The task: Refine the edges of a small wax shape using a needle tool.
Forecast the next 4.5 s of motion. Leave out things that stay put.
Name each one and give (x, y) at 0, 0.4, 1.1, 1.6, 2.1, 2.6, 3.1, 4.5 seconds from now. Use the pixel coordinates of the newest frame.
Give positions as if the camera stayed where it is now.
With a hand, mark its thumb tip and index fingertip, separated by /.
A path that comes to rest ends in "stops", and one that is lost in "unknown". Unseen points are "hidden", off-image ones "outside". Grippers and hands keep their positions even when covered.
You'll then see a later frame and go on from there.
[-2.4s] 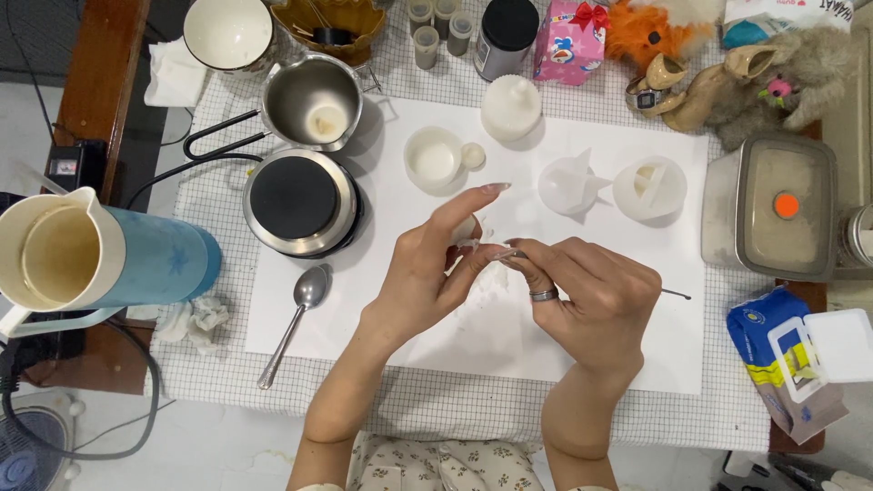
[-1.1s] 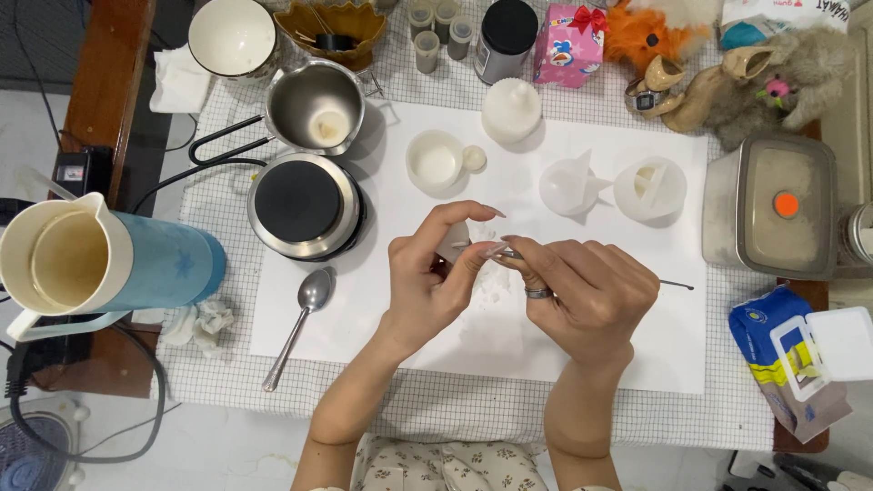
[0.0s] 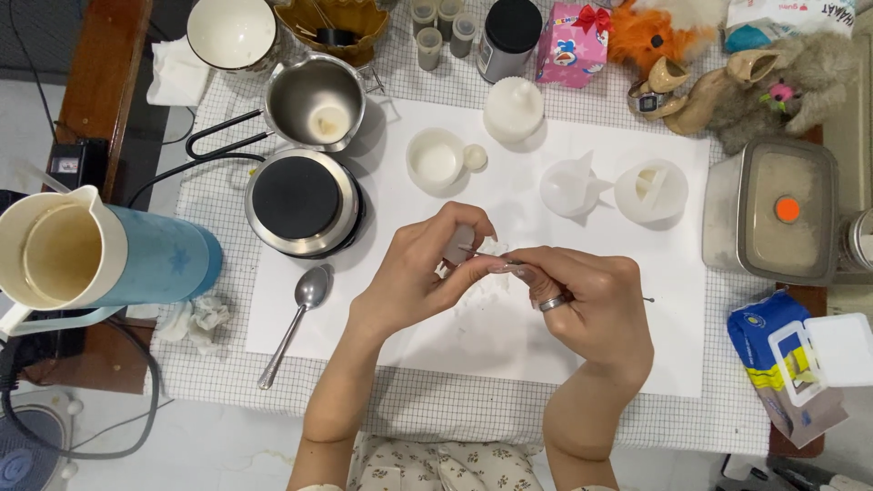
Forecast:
small white wax shape: (458, 244) (458, 242) (460, 251) (464, 260) (458, 254) (445, 256) (446, 255) (463, 243)
long metal needle tool: (518, 263) (514, 263) (517, 269) (517, 274) (520, 266) (531, 259) (561, 246) (516, 269)
left hand: (500, 262)/(490, 237) (491, 262)/(480, 230) (502, 273)/(499, 233) (503, 274)/(501, 250) (502, 257)/(490, 237) (495, 255)/(492, 243) (497, 269)/(498, 233) (475, 242)/(505, 229)
right hand: (522, 260)/(509, 267) (516, 265)/(509, 267) (517, 267)/(515, 270) (516, 273)/(515, 275) (519, 253)/(516, 257) (532, 250)/(533, 247) (566, 250)/(560, 233) (512, 263)/(518, 269)

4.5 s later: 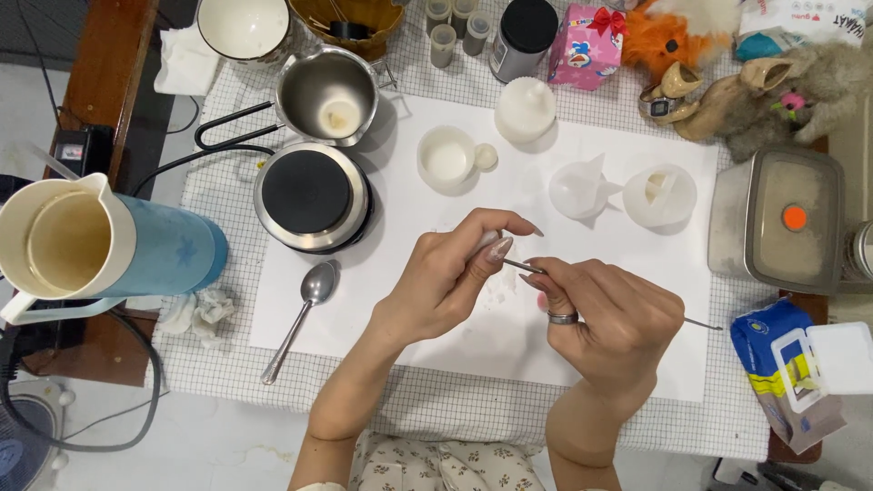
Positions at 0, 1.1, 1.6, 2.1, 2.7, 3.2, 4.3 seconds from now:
small white wax shape: (483, 243) (480, 253) (472, 247) (467, 253) (445, 242) (482, 246) (480, 245)
long metal needle tool: (535, 270) (543, 275) (531, 275) (531, 287) (547, 265) (554, 264) (522, 276)
left hand: (496, 242)/(525, 230) (515, 277)/(521, 234) (485, 246)/(506, 253) (481, 264)/(499, 249) (493, 248)/(482, 226) (480, 233)/(498, 231) (525, 281)/(513, 217)
right hand: (532, 264)/(536, 270) (545, 272)/(545, 273) (528, 272)/(531, 274) (527, 283)/(529, 281) (552, 258)/(557, 256) (559, 260)/(559, 254) (533, 272)/(524, 261)

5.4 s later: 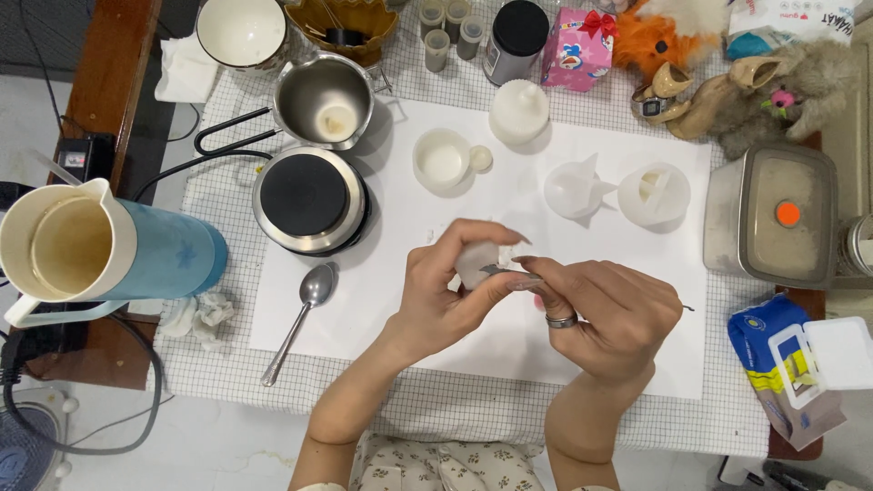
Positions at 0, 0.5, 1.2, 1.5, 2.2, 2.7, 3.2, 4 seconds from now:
small white wax shape: (476, 263) (474, 270) (472, 273) (472, 281) (471, 261) (467, 266) (461, 275) (473, 248)
left hand: (522, 272)/(514, 240) (517, 289)/(507, 256) (523, 282)/(516, 250) (519, 280)/(515, 263) (516, 268)/(503, 241) (509, 268)/(497, 248) (510, 260)/(499, 265) (513, 268)/(507, 239)

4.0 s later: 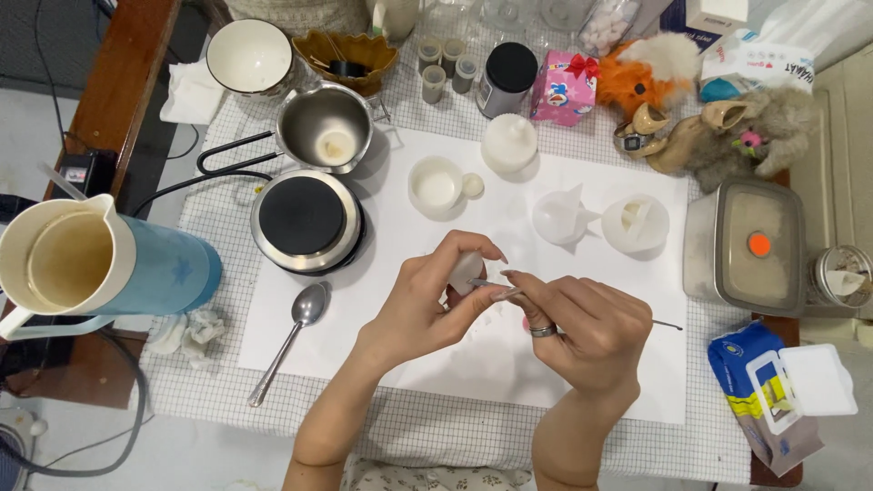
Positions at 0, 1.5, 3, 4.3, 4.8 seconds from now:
small white wax shape: (465, 271) (465, 263) (472, 321) hidden hidden
long metal needle tool: (510, 289) (510, 275) (522, 314) (504, 369) (568, 350)
left hand: (503, 292)/(497, 264) (497, 270)/(493, 243) (502, 330)/(500, 352) (435, 355)/(434, 354) (491, 361)/(486, 361)
right hand: (515, 284)/(515, 285) (511, 269)/(510, 268) (526, 311)/(528, 322) (496, 367)/(494, 361) (573, 350)/(568, 319)

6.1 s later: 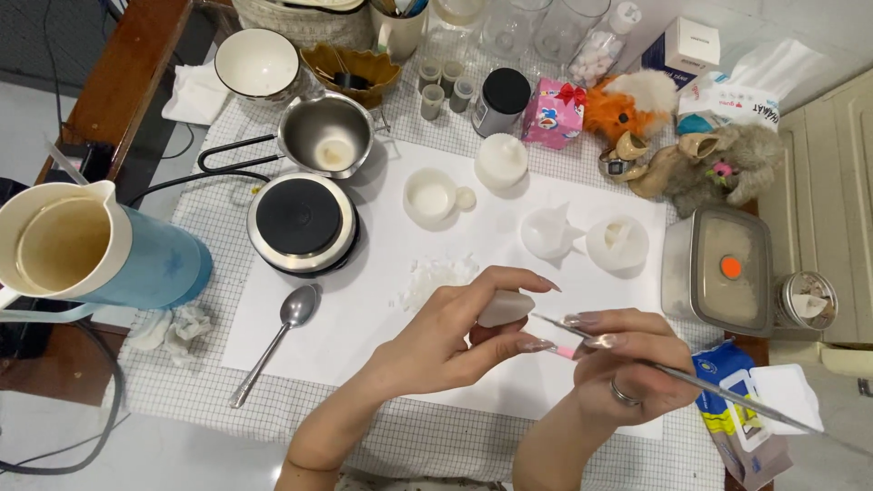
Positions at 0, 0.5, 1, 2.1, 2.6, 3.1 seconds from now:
small white wax shape: (505, 308) (503, 295) (501, 303) (498, 298) (487, 302) (494, 304)
long metal needle tool: (668, 371) (660, 387) (658, 382) (631, 401) (610, 403) (613, 405)
left hand: (538, 342)/(547, 292) (540, 345)/(534, 287) (536, 335)/(523, 301) (496, 305)/(527, 298) (475, 288)/(512, 318) (487, 293)/(514, 311)
right hand: (665, 377)/(618, 342) (588, 365)/(567, 339) (585, 353)/(561, 335) (588, 377)/(571, 360) (561, 389)/(545, 360) (560, 389)/(544, 360)

